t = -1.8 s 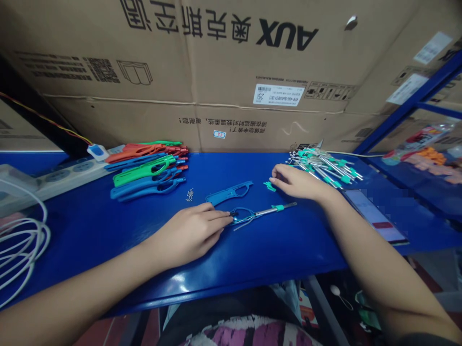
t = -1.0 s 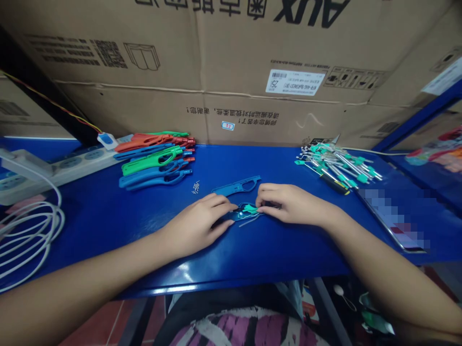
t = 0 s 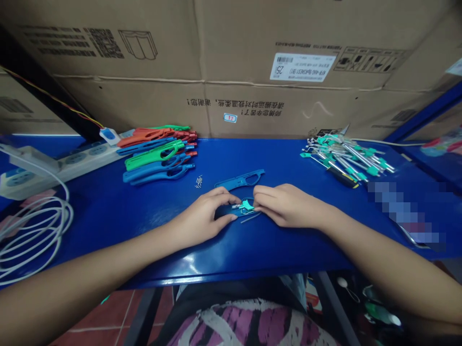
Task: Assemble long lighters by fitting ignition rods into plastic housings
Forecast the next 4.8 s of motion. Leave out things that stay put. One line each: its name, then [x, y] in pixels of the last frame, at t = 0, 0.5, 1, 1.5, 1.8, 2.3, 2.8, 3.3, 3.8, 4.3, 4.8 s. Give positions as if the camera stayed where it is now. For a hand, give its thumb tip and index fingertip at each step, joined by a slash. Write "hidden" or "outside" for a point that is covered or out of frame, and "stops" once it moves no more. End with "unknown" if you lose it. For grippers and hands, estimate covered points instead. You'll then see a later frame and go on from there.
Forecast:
blue housing half with ignition rod: [240, 212] [239, 213] [239, 209] [237, 208] [235, 210] [238, 208] [239, 205] [241, 204] [242, 209] [250, 207] [249, 207]
left hand: [236, 215]/[243, 205] [236, 215]/[242, 206] [236, 218]/[246, 205] [245, 214]/[242, 212] [243, 212]/[239, 214] [242, 213]/[240, 213] [238, 207]/[241, 209] [238, 209]/[242, 211] [238, 209]/[243, 198] [236, 217]/[243, 213] [236, 216]/[244, 214]
right hand: [257, 207]/[260, 210] [256, 208]/[260, 212] [256, 212]/[252, 208] [252, 214]/[245, 203] [251, 214]/[242, 204] [252, 214]/[247, 205] [254, 211]/[248, 202] [247, 209]/[251, 207] [250, 200]/[258, 198] [269, 209]/[270, 207] [264, 212]/[260, 207]

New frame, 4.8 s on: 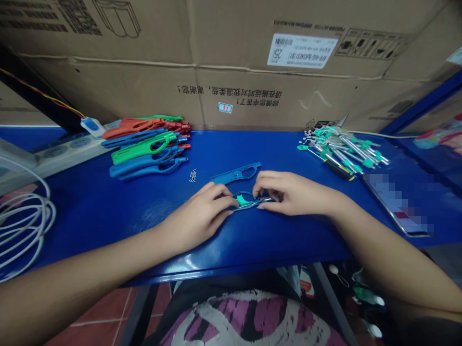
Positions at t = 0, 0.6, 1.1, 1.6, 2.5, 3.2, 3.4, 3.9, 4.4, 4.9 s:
right hand: [261, 206]/[257, 201] [258, 207]/[256, 207] [256, 202]/[256, 205] [256, 211]/[256, 210] [317, 149]/[318, 143] [320, 152]/[319, 150] [317, 148]/[314, 148] [302, 146]/[302, 146] [331, 149]/[332, 150] [334, 147]/[333, 145]

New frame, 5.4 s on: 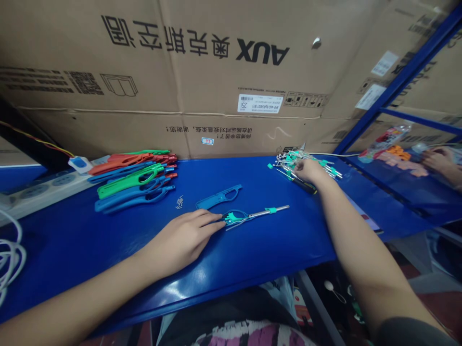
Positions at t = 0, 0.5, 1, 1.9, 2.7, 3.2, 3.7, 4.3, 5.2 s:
blue housing half with ignition rod: [235, 218] [230, 220] [220, 224] stops
clear lighter gas tank: hidden [244, 173] [209, 207] [211, 221] stops
left hand: [211, 231]/[226, 226] [220, 224]/[226, 211] [218, 212]/[218, 215] [219, 225]/[223, 218] [221, 225]/[221, 221] stops
right hand: [297, 174]/[294, 174] [249, 181]/[252, 181] [234, 232]/[230, 226] [231, 224]/[233, 223] [232, 220]/[232, 222] stops

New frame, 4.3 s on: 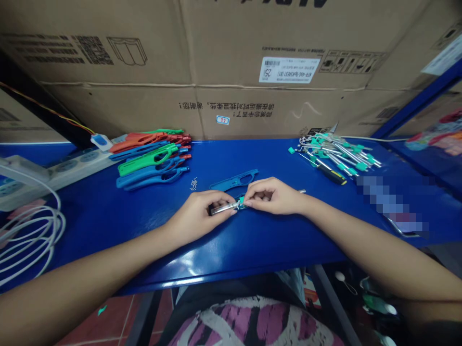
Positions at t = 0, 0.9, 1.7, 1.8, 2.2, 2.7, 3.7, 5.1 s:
right hand: [246, 206]/[245, 207] [243, 206]/[243, 208] [241, 203]/[243, 207] [242, 203]/[241, 206] [240, 204]/[244, 206] [243, 198]/[240, 199] [251, 206]/[236, 203] [252, 221]/[234, 211]

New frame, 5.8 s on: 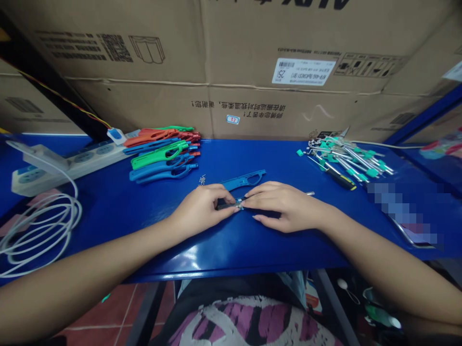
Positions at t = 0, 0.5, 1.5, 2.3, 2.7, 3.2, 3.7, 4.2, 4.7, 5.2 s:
blue housing half with ignition rod: [240, 206] [246, 204] [248, 205] [248, 207] [246, 207] [247, 207] [247, 208] [248, 202] stops
blue housing cover half: [241, 181] [240, 182] [246, 195] [246, 201] [245, 202] [245, 201] [245, 201] [245, 195] stops
left hand: [237, 209]/[236, 207] [236, 207]/[237, 207] [236, 205]/[240, 191] [235, 208]/[238, 197] [234, 209]/[236, 199] [234, 210]/[236, 199] [235, 210]/[237, 198] [235, 202]/[237, 193] stops
right hand: [258, 218]/[241, 210] [264, 190]/[248, 186] [261, 204]/[253, 189] [261, 208]/[252, 194] [260, 208]/[253, 196] [260, 209]/[255, 195] [260, 208]/[254, 195] [262, 197]/[251, 182] [265, 198]/[254, 186] [263, 201]/[254, 189]

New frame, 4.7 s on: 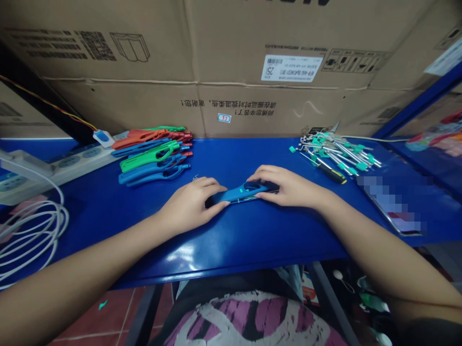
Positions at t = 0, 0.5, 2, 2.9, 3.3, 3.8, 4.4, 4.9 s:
right hand: [258, 196]/[246, 185] [257, 199]/[247, 187] [259, 194]/[248, 185] [258, 199]/[242, 184] [258, 199]/[244, 184] [256, 201]/[245, 188] [253, 204]/[244, 191] [253, 199]/[252, 199]

